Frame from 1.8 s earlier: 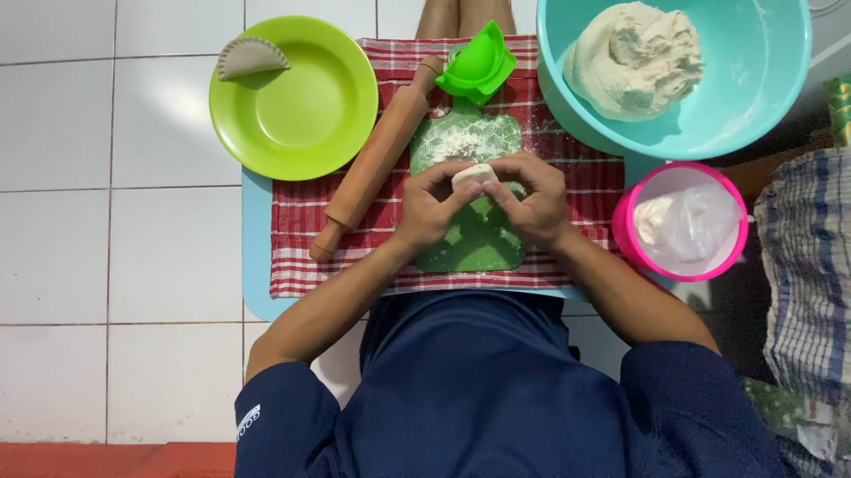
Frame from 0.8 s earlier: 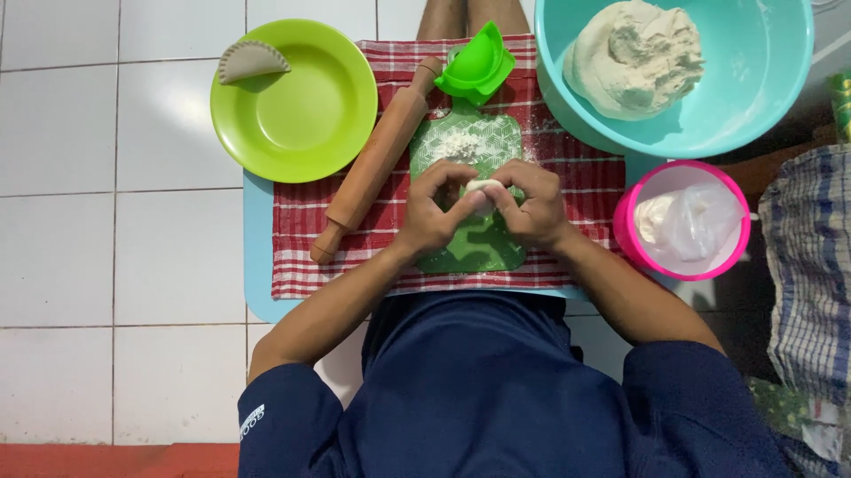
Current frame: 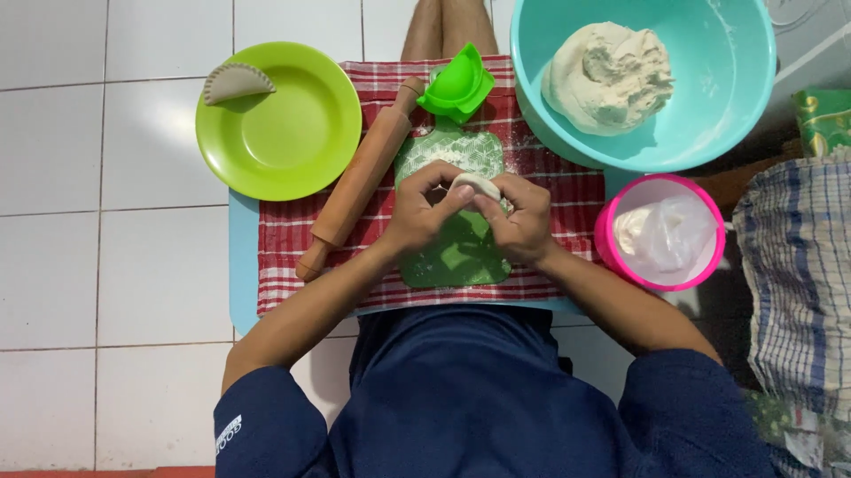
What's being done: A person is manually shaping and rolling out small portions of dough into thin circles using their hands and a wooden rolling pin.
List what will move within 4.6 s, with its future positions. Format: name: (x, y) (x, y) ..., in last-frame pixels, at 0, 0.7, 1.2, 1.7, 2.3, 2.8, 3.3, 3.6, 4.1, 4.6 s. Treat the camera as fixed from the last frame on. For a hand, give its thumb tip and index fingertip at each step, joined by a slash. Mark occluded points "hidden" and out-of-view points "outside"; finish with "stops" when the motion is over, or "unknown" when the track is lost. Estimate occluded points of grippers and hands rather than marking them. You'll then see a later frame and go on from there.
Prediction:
small piece of white dough: (476, 187) (462, 193) (466, 205) (465, 213) (467, 218) (470, 216) (465, 207) (468, 208) (456, 225) (464, 210)
left hand: (469, 189)/(470, 185) (458, 197)/(456, 185) (472, 207)/(462, 185) (461, 196)/(460, 182) (460, 198)/(464, 207) (474, 215)/(469, 192) (467, 207)/(462, 201) (470, 206)/(464, 191) (454, 196)/(429, 225) (461, 211)/(438, 227)
right hand: (472, 194)/(479, 202) (469, 202)/(472, 200) (470, 207)/(474, 211) (469, 201)/(466, 195) (470, 204)/(469, 205) (477, 196)/(469, 193) (474, 197)/(466, 184) (471, 202)/(472, 205) (450, 235)/(456, 229) (462, 220)/(469, 223)

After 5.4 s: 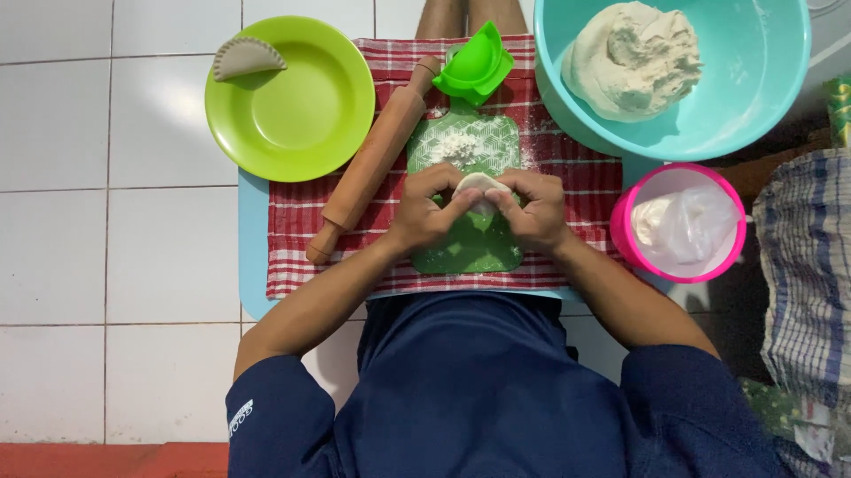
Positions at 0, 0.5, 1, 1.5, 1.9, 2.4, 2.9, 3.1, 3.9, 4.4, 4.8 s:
left hand: (481, 189)/(470, 199) (482, 197)/(479, 179) (484, 194)/(482, 187) (483, 193)/(481, 187) (486, 195)/(480, 182) (482, 189)/(478, 173) (476, 181)/(470, 174) (473, 180)/(470, 175) (483, 184)/(476, 177) stops
right hand: (488, 189)/(488, 201) (485, 196)/(486, 205) (488, 190)/(485, 184) (487, 190)/(488, 197) (481, 197)/(483, 187) (482, 199)/(483, 193) (484, 192)/(486, 190) (485, 189)/(486, 187) (505, 181)/(492, 156) (486, 182)/(486, 179) (495, 177)/(487, 163)

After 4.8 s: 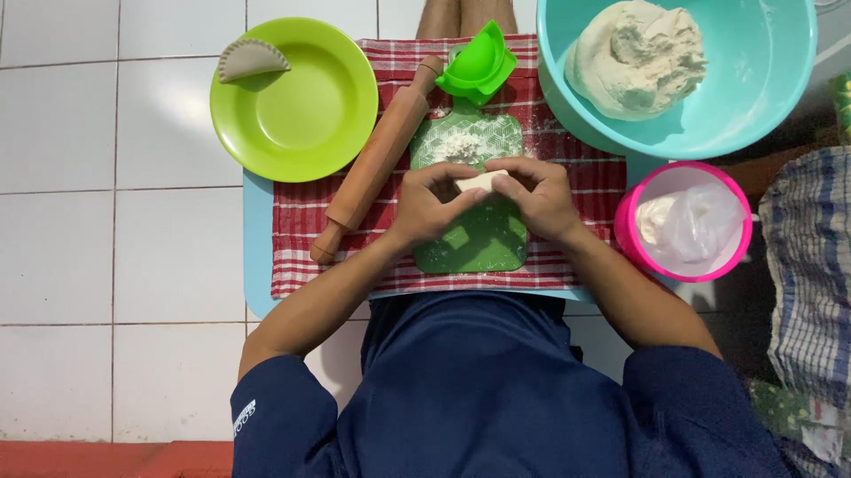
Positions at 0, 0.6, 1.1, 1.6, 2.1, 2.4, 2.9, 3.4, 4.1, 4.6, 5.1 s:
small piece of white dough: (481, 182) (480, 182) (479, 177) (494, 183) (484, 191) (473, 185) (462, 191) (456, 192) (467, 217) (468, 215) (474, 207)
left hand: (483, 194)/(477, 171) (480, 198)/(472, 160) (475, 184)/(469, 165) (473, 197)/(480, 182) (477, 211)/(487, 161) (462, 186)/(483, 164) (479, 198)/(474, 179) (476, 195)/(471, 159) (481, 233)/(493, 172) (489, 231)/(501, 163) (491, 224)/(490, 176)
right hand: (495, 178)/(487, 164) (491, 186)/(492, 162) (490, 181)/(488, 165) (495, 186)/(499, 167) (487, 197)/(477, 168) (464, 211)/(466, 183) (469, 211)/(476, 177) (465, 215)/(471, 179) (468, 213)/(458, 206) (466, 214)/(463, 203) (462, 208)/(465, 189)

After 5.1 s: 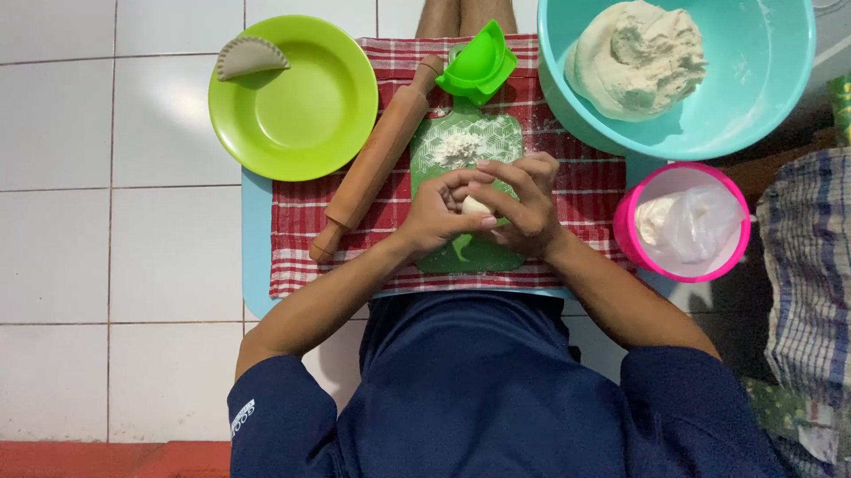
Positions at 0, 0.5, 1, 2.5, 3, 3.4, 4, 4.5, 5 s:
left hand: (492, 223)/(491, 175) (494, 231)/(489, 181) (493, 222)/(493, 187) (488, 221)/(494, 206) (489, 215)/(490, 199) (491, 226)/(487, 206) (490, 227)/(485, 206) (491, 234)/(484, 212) (493, 233)/(490, 213)

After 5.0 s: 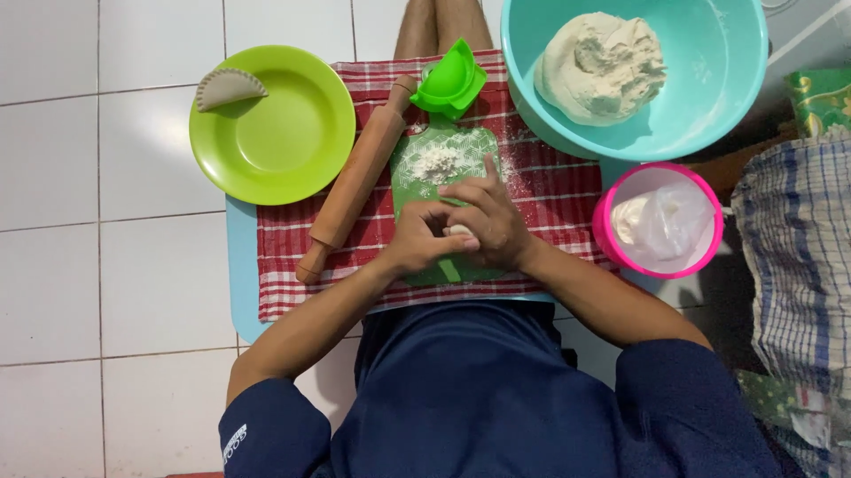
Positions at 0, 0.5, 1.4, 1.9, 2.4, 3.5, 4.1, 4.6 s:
left hand: (473, 244)/(469, 225) (463, 224)/(465, 210) (468, 229)/(473, 223) (471, 235)/(465, 215) (471, 247)/(470, 225) (467, 225)/(469, 218) (469, 232)/(469, 215) (470, 239)/(471, 211)

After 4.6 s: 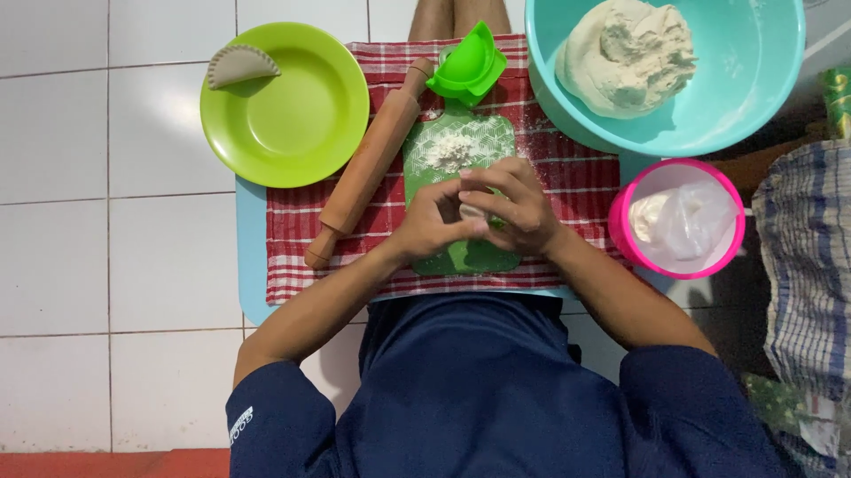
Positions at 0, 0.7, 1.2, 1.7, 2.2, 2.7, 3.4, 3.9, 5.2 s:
small piece of white dough: (473, 214) (479, 215) (476, 215) (474, 213) (464, 224) (457, 223) (453, 229) (469, 211) (477, 192)
left hand: (485, 229)/(486, 201) (489, 222)/(484, 179) (481, 221)/(481, 181) (485, 231)/(482, 184) (479, 244)/(491, 218) (490, 245)/(488, 237) (485, 257)/(489, 230) (482, 220)/(482, 207) (482, 201)/(475, 172)
right hand: (464, 221)/(461, 197) (460, 218)/(464, 189) (463, 212)/(460, 195) (463, 213)/(464, 198) (459, 222)/(453, 213) (458, 209)/(449, 211) (452, 226)/(444, 218) (462, 209)/(459, 191) (476, 209)/(482, 177)

